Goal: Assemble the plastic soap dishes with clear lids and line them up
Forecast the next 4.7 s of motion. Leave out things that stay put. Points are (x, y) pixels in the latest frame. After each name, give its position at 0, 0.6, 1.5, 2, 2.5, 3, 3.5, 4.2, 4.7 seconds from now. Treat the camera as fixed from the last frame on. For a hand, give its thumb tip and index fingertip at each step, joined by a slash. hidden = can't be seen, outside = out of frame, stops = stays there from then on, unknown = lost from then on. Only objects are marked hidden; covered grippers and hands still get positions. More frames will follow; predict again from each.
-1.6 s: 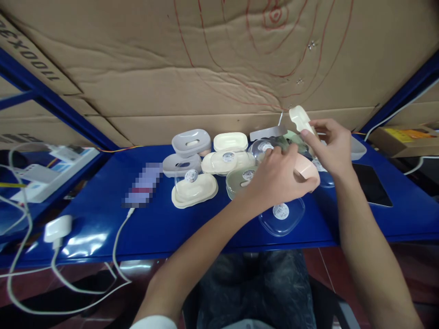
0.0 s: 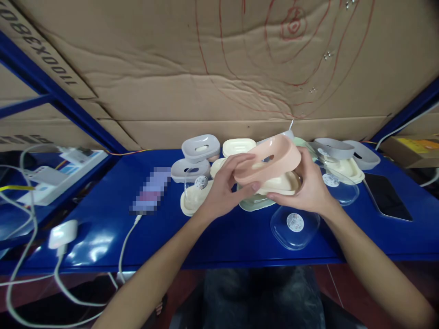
pink soap dish tray: (268, 161) (270, 178) (269, 178) (261, 164) (265, 172) (266, 171) (264, 172) (253, 170) (238, 165)
cream soap dish base: (278, 185) (278, 198) (279, 197) (271, 183) (265, 174) (266, 171) (263, 171) (253, 170) (238, 165)
left hand: (261, 182)/(255, 157) (263, 200)/(264, 171) (263, 201)/(267, 171) (261, 191)/(255, 160) (260, 198)/(263, 166) (262, 194)/(260, 161) (255, 176)/(251, 163) (246, 170)/(245, 165) (223, 152)/(229, 152)
right hand: (264, 195)/(279, 155) (309, 174)/(292, 150) (282, 159)/(275, 160) (289, 154)/(271, 158) (285, 159)/(277, 161) (279, 165)/(272, 155) (275, 168)/(272, 158) (280, 170)/(286, 151) (295, 219)/(288, 189)

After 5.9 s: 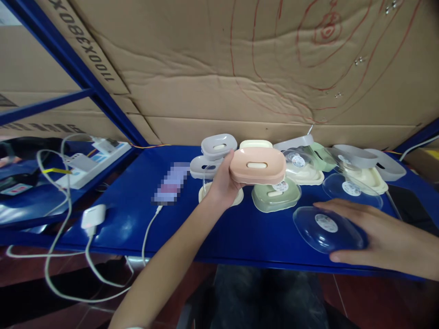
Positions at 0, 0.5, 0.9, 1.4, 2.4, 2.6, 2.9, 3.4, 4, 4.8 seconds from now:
pink soap dish tray: (257, 166) (270, 171) (271, 173) (271, 173) (320, 179) (350, 214) (321, 220) (311, 227) (302, 228) (317, 208)
cream soap dish base: (257, 165) (267, 172) (270, 174) (271, 174) hidden hidden hidden hidden hidden hidden
clear lid with round sticker: (328, 228) (276, 171) (277, 173) (276, 173) (322, 182) (349, 217) (322, 220) (314, 226) (303, 226) (320, 205)
green soap dish with clear lid: (276, 194) (276, 194) (276, 194) (276, 194) (276, 194) (276, 194) (276, 194) (276, 194) (286, 191) (273, 196)
left hand: (238, 147)/(248, 154) (252, 152)/(262, 159) (255, 156)/(263, 161) (256, 157)/(263, 161) (277, 188)/(279, 169) (285, 209)/(282, 177) (281, 207)/(287, 185) (285, 212)/(295, 188) (280, 202)/(290, 185) (279, 214)/(284, 185)
right hand: (329, 248)/(313, 204) (267, 192)/(275, 152) (267, 193)/(275, 154) (264, 195)/(275, 154) (331, 175)/(334, 159) (349, 206)/(361, 186) (330, 213)/(335, 204) (309, 244)/(320, 207) (305, 249)/(306, 213) (314, 221)/(328, 204)

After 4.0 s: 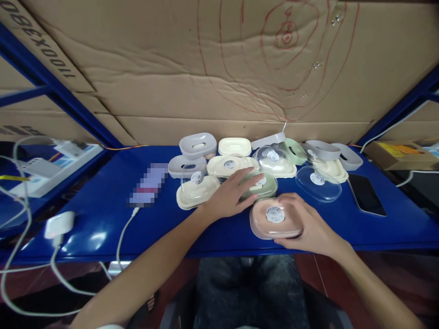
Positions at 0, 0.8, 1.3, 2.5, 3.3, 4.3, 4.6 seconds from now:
pink soap dish tray: (276, 218) (290, 199) (285, 193) stops
clear lid with round sticker: (276, 217) (292, 197) (285, 189) stops
green soap dish with clear lid: (258, 186) (252, 191) (252, 197) (246, 192) stops
clear lid with round sticker: (197, 183) (197, 183) (197, 183) (197, 183) (195, 180) (197, 143) (190, 151)
left hand: (255, 196)/(263, 180) (256, 208)/(260, 180) (258, 213)/(258, 188) (263, 209)/(262, 174) (201, 196)/(199, 177) (202, 153)/(198, 133) (195, 166)/(195, 142)
right hand: (278, 237)/(278, 204) (286, 211)/(298, 195) (282, 203)/(289, 182) (295, 207)/(302, 173) (281, 198)/(280, 179) stops

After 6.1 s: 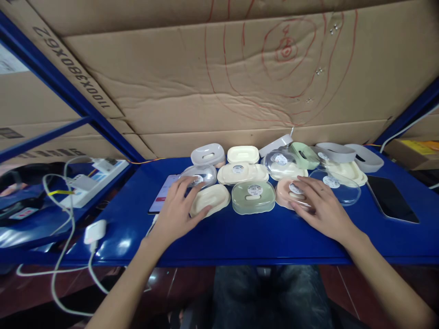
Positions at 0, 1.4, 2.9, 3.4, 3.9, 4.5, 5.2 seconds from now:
clear lid with round sticker: (199, 177) (199, 177) (246, 149) stops
cream soap dish base: (209, 201) (257, 185) (297, 148) (293, 152) (286, 156) (273, 175) (288, 180)
grey soap dish tray: (199, 178) (199, 178) (199, 178) (199, 178) (206, 173) (225, 157) (270, 175)
left hand: (209, 203)/(209, 184) (257, 205)/(254, 183) (255, 156)/(249, 143) (209, 183)/(203, 154) (214, 186)/(209, 156) (227, 160)/(225, 149) (265, 197)/(269, 160)
right hand: (293, 203)/(292, 184) (259, 208)/(256, 164) (291, 164)/(310, 135) (289, 168)/(304, 136) (281, 172)/(298, 140) (272, 193)/(278, 152) (270, 198)/(277, 152)

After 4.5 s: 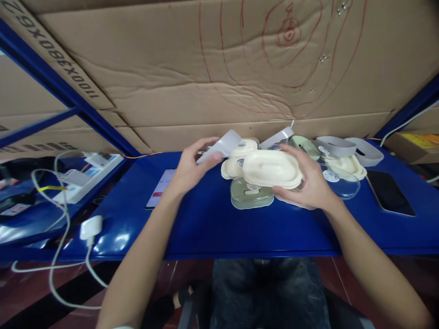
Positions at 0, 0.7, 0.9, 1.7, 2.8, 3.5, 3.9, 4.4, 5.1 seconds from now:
cream soap dish base: (272, 170) (287, 176) (284, 178) (271, 172) (268, 174) (269, 172) (266, 171) (258, 170) (259, 169)
grey soap dish tray: (219, 149) (269, 170) (267, 171) (276, 167) (270, 171) (269, 171) (267, 169) (259, 163) (259, 163)
clear lid with round sticker: (338, 182) (338, 182) (338, 182) (338, 182) (338, 182) (338, 182) (338, 182) (338, 182) (357, 165)
left hand: (224, 155)/(222, 143) (263, 193)/(268, 155) (257, 191)/(267, 157) (267, 190)/(272, 153) (262, 175)/(258, 165) (259, 173)/(257, 169) (251, 163)/(260, 162) (235, 150)/(252, 150) (233, 152)/(248, 155)
right hand: (270, 188)/(277, 147) (268, 194)/(277, 147) (265, 192)/(275, 150) (276, 167)/(276, 160) (276, 170)/(273, 161) (281, 161)/(277, 160) (285, 158)/(273, 162) (332, 186)/(334, 164) (356, 180)/(351, 163)

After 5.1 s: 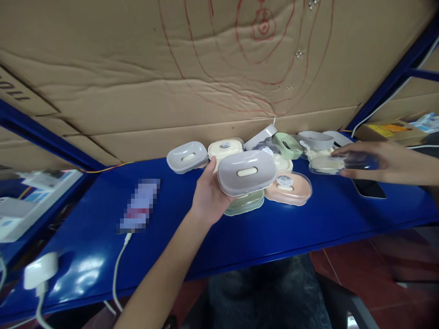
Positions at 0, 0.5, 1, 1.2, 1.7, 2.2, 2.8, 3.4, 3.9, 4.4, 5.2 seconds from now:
grey soap dish tray: (247, 173) (254, 175) (252, 178) (252, 180) (246, 171) (248, 173) (248, 169) (251, 172) (253, 169) (253, 168) (189, 211)
clear lid with round sticker: (344, 162) (249, 169) (241, 178) (241, 180) (243, 170) (250, 176) (251, 177) (254, 181) (256, 173) (255, 171) (188, 207)
left hand: (217, 156)/(234, 157) (226, 157)/(243, 157) (225, 154)/(247, 159) (233, 160)/(243, 160) (240, 171)/(240, 160) (247, 177)/(242, 160) (253, 183)/(233, 159) (252, 191)/(232, 164) (244, 179)/(237, 157) (234, 168)/(228, 151) (173, 204)/(173, 206)
right hand: (338, 172)/(331, 156) (264, 193)/(247, 156) (259, 195)/(242, 166) (258, 195)/(240, 165) (253, 171)/(253, 153) (263, 178)/(260, 155) (264, 186)/(264, 149) (261, 191)/(271, 167) (266, 172)/(269, 159) (269, 170)/(266, 156) (281, 172)/(279, 166)

